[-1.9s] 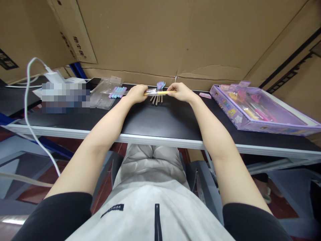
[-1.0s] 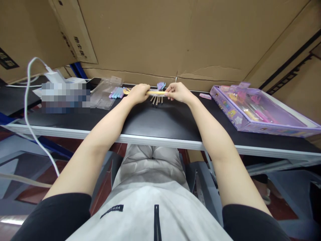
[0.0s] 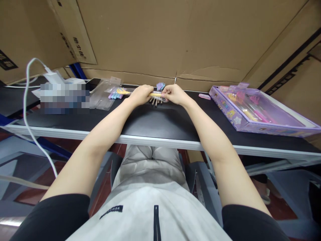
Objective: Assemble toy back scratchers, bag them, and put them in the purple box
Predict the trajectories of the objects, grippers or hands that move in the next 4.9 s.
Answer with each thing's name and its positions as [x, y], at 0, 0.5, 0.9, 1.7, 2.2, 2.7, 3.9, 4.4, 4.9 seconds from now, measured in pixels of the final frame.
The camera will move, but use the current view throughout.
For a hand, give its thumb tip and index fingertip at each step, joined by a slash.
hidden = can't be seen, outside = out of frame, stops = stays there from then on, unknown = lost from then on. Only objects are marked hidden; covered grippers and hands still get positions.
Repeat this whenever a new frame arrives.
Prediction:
yellow back scratcher: [142, 94] [141, 94] [140, 93] [156, 95] [166, 97] [170, 94] [157, 94] [156, 97] [155, 98]
clear plastic bag: [140, 94] [140, 94] [140, 93] [159, 97] [166, 100] [168, 96] [157, 94] [157, 97] [156, 97]
left hand: [148, 96]/[152, 95] [148, 95]/[152, 95] [148, 95]/[151, 95] [165, 98]/[171, 96] [167, 101]/[175, 97] [160, 94]/[163, 91] [146, 100]/[154, 92] [146, 101]/[153, 97] [146, 101]/[152, 98]
right hand: [154, 98]/[161, 98] [155, 97]/[160, 98] [155, 98]/[159, 99] [163, 87]/[162, 91] [165, 92]/[166, 90] [171, 88]/[172, 88] [170, 92]/[170, 90] [183, 92]/[183, 90] unknown

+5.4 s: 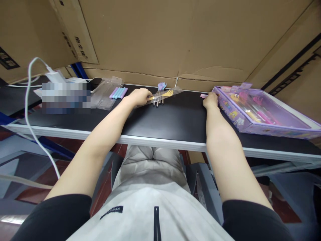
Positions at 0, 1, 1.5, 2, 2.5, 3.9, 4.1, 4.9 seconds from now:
yellow back scratcher: [156, 97] [157, 97] [157, 97] [157, 97] [157, 97] [154, 99] [153, 100] [147, 100]
clear plastic bag: [157, 96] [158, 96] [158, 96] [158, 96] [158, 97] [155, 98] [154, 100] [146, 101]
small purple label card: hidden hidden [206, 95] [204, 81] [179, 85] [181, 89] stops
left hand: [149, 98]/[152, 98] [150, 97]/[153, 97] [151, 98]/[153, 98] [151, 98]/[154, 98] [154, 101]/[157, 95] [148, 102]/[153, 98] [158, 101]/[160, 96] [175, 101]/[174, 90]

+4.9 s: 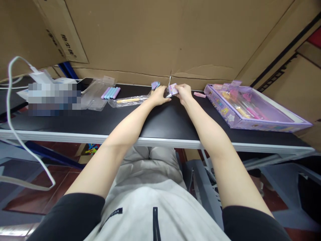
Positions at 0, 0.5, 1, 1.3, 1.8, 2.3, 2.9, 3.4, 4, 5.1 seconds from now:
small purple label card: [173, 89] [173, 91] [172, 91] [171, 92] [170, 94] [169, 94] [168, 94] [167, 95] [169, 94] [166, 91]
right hand: [174, 87]/[176, 86] [172, 90]/[177, 86] [172, 90]/[175, 87] [172, 90]/[175, 88] [171, 91]/[171, 91] [170, 94]/[170, 92] [169, 94]/[170, 93] [169, 94]/[170, 94] [174, 94]/[173, 92] [172, 91]/[169, 91]

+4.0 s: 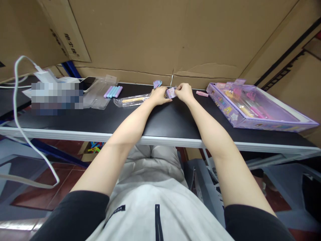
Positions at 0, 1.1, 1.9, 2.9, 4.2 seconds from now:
yellow back scratcher: [144, 98] [143, 98] [143, 98] [145, 98] [143, 84]
clear plastic bag: [143, 99] [142, 99] [142, 98] [145, 98] [144, 84]
small purple label card: [171, 93] [169, 90] [169, 90] [168, 90] [151, 58]
left hand: [170, 101]/[169, 90] [168, 98]/[167, 85] [169, 97]/[167, 85] [149, 97]/[146, 92] [146, 82]/[143, 80]
right hand: [176, 93]/[175, 91] [174, 90]/[171, 90] [173, 92]/[172, 91] [173, 92]/[172, 91] [163, 89]/[166, 87]

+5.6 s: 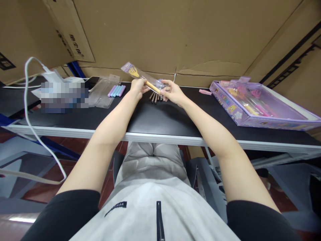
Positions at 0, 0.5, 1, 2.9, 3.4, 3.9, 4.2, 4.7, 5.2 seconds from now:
yellow back scratcher: [145, 82] [148, 84] [152, 86] [270, 94] [269, 99] [268, 103] stops
clear plastic bag: [145, 80] [148, 82] [150, 83] [269, 92] [268, 97] [267, 102] stops
small purple label card: [126, 67] [129, 68] [131, 73] [252, 83] stops
left hand: [149, 83]/[145, 78] [153, 86]/[150, 81] [156, 86]/[155, 84] [145, 92]/[147, 93] [146, 93]/[147, 93] [146, 94]/[147, 94] [146, 95]/[147, 95] [151, 92]/[151, 93] [158, 98]/[153, 101]
right hand: [154, 91]/[158, 82] [155, 97]/[157, 87] [159, 96]/[156, 86] [266, 96]/[280, 94] unknown

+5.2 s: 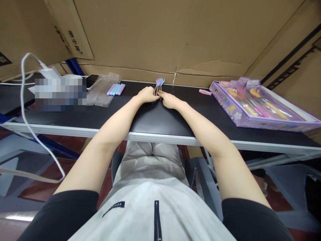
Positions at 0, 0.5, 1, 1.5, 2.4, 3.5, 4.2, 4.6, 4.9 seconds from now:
purple-claw metal back scratcher: [156, 89] [157, 88] [153, 87] [152, 85] [171, 87] [169, 87] [175, 84] stops
purple handle grip: [119, 90] [119, 90] [119, 90] [119, 90] [119, 90] [120, 90] [147, 91] [150, 91] [150, 90]
left hand: [158, 98]/[153, 100] [156, 94]/[154, 97] [153, 91]/[151, 95] [152, 90]/[151, 92] [159, 91]/[156, 93] [134, 94]/[127, 85] [145, 94]/[147, 92] [150, 93]/[150, 92] [152, 92]/[151, 91]
right hand: [163, 100]/[156, 93] [164, 100]/[159, 91] [164, 100]/[159, 92] [164, 100]/[158, 91] [170, 89]/[170, 86] [168, 89]/[170, 86] [173, 84]/[174, 81] [174, 83]/[176, 80] [176, 86]/[175, 84]

